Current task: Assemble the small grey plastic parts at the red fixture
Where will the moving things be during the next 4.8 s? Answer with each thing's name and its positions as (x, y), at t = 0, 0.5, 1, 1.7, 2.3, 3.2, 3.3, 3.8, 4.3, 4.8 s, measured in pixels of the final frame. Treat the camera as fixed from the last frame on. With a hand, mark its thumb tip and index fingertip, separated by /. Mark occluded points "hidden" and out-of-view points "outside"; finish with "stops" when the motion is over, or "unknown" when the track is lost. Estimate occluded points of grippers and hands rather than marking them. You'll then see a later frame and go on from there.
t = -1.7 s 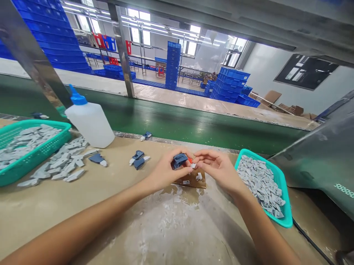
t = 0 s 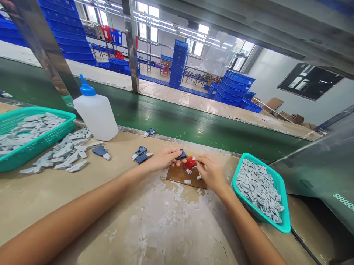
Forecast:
dark blue part with grey tip: (181, 155) (183, 167) (183, 171) (135, 120) (135, 120) hidden hidden hidden hidden hidden
dark blue part with grey tip: (140, 151) (140, 151) (140, 151) (140, 151) (143, 151) (167, 135) (173, 138) (174, 143) (173, 142) (173, 145)
small grey plastic piece: hidden hidden hidden hidden hidden (216, 157) (203, 158) (196, 159) stops
left hand: (185, 152)/(186, 160) (189, 162)/(189, 167) (193, 163)/(186, 170) (154, 133)/(157, 123) (146, 157)/(146, 150) (173, 138)/(170, 137) (180, 138)/(178, 136) (180, 147)/(183, 138) (178, 146)/(181, 139) (179, 151)/(181, 144)
right hand: (199, 161)/(193, 162) (200, 161)/(193, 161) (195, 169)/(183, 169) (227, 150)/(221, 148) (252, 175)/(246, 175) (216, 158)/(211, 154) (206, 159)/(199, 157) (200, 158)/(195, 160) (199, 161)/(196, 164) (197, 162)/(195, 167)

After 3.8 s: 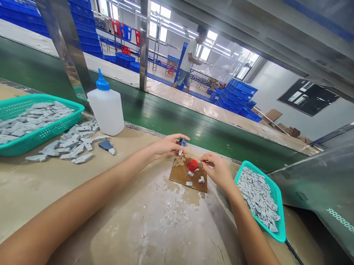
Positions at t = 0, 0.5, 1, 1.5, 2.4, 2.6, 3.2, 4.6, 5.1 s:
dark blue part with grey tip: (182, 144) (181, 143) (180, 146) (186, 155) (190, 160) (194, 164) (190, 155) (160, 129) (160, 129)
dark blue part with grey tip: (147, 156) (147, 156) (147, 156) (147, 156) (147, 156) (147, 156) (147, 156) hidden (188, 152)
small grey plastic piece: hidden hidden hidden hidden hidden hidden hidden (246, 181) (252, 169)
left hand: (186, 148)/(189, 141) (184, 147)/(187, 141) (185, 152)/(186, 146) (189, 161)/(190, 156) (194, 168)/(195, 166) (197, 163)/(198, 165) (190, 157)/(197, 154) unknown
right hand: (203, 162)/(199, 162) (202, 164)/(199, 167) (200, 165)/(197, 169) (205, 161)/(203, 163) (196, 168)/(193, 164) (199, 167)/(194, 164) (208, 163)/(213, 148) (246, 185)/(246, 185) (251, 171)/(245, 172)

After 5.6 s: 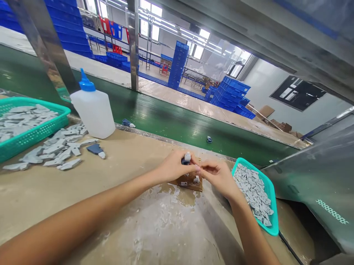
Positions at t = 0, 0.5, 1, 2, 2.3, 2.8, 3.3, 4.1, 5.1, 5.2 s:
white glue bottle with blue nozzle: (93, 112) (93, 112) (93, 112) (93, 112) (93, 112) (93, 112) (93, 112) (101, 112) (157, 139) (158, 138)
dark blue part with grey tip: (186, 159) (176, 150) (178, 146) (184, 156) (184, 155) (176, 145) (158, 122) hidden hidden hidden
small grey plastic piece: (199, 169) (193, 160) (190, 163) (190, 163) hidden hidden hidden hidden hidden hidden
left hand: (201, 169)/(198, 169) (183, 159)/(183, 148) (185, 152)/(184, 147) (190, 161)/(188, 155) (191, 158)/(190, 154) (180, 146)/(181, 141) (161, 126)/(163, 125) (116, 114)/(85, 90) (154, 143)/(175, 144) (155, 142)/(177, 143)
right hand: (195, 169)/(195, 172) (197, 162)/(194, 163) (195, 164)/(190, 166) (192, 163)/(188, 161) (192, 165)/(187, 162) (232, 152)/(232, 142) (250, 182)/(244, 181) (244, 176)/(244, 179) (246, 169)/(247, 171) (247, 169)/(250, 173)

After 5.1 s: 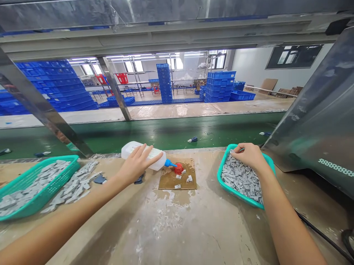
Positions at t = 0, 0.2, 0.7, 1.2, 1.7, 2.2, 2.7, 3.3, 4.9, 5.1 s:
white glue bottle with blue nozzle: (145, 155) (145, 154) (141, 153) (97, 151) stops
dark blue part with grey tip: (193, 140) (193, 140) (193, 140) (193, 140) (163, 142) (156, 145) (161, 147) (168, 155) (138, 152) (138, 152)
small grey plastic piece: (231, 152) (232, 153) (231, 154) (228, 153) (226, 146) (182, 164) (178, 166) (181, 155) hidden hidden
left hand: (140, 160)/(161, 154) (140, 159)/(161, 153) (142, 161)/(141, 143) (106, 154)/(70, 142) (166, 144)/(168, 137) (162, 147)/(165, 145) (165, 148)/(167, 146) (171, 156)/(174, 153) (178, 142)/(185, 133) unknown
right hand: (235, 154)/(236, 156) (235, 154)/(238, 157) (236, 156)/(229, 155) (226, 152)/(228, 151) (228, 148)/(225, 143) (184, 164)/(181, 163) (181, 167)/(179, 169) (184, 158)/(182, 157) (238, 164)/(232, 164) (236, 162)/(233, 163)

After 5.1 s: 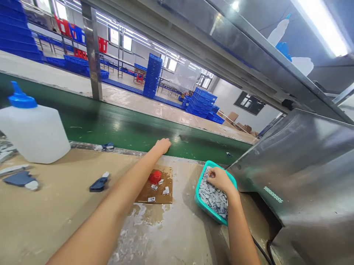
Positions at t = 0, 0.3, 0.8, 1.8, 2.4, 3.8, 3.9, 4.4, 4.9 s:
dark blue part with grey tip: hidden hidden hidden (152, 147) (155, 152) (161, 159) (161, 160) (133, 142) hidden
small grey plastic piece: hidden hidden (208, 166) (163, 171) (160, 172) (159, 164) hidden hidden hidden
right hand: (211, 179)/(209, 180) (212, 176)/(211, 178) (209, 167)/(208, 165) (165, 172)/(161, 172) (163, 173)/(159, 177) (161, 169)/(156, 166) (161, 169)/(156, 167) (195, 174)/(191, 165) (215, 189)/(206, 186)

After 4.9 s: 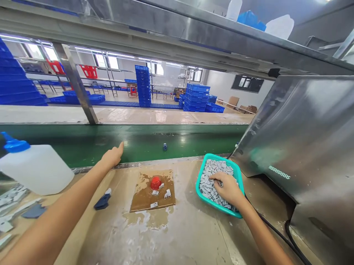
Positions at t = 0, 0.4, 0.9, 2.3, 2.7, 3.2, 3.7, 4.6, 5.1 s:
dark blue part with grey tip: (165, 146) (161, 147) (129, 152) (77, 181) (75, 183) (84, 183) (82, 189) (83, 188) (102, 165)
small grey plastic piece: hidden hidden hidden (162, 177) (157, 179) (156, 177) (157, 178) (151, 176) hidden
left hand: (120, 154)/(122, 142) (165, 151)/(164, 151) (140, 152)/(140, 146) (142, 165)/(138, 164) (141, 166)/(138, 165) (144, 167)/(144, 166) (146, 175)/(148, 168) (147, 174)/(151, 169) (138, 157)/(140, 151)
right hand: (216, 181)/(207, 179) (217, 180)/(209, 181) (214, 178)/(212, 175) (165, 178)/(160, 178) (160, 180)/(158, 182) (158, 179)/(156, 182) (160, 177)/(158, 180) (154, 179)/(150, 172) (198, 169)/(193, 164)

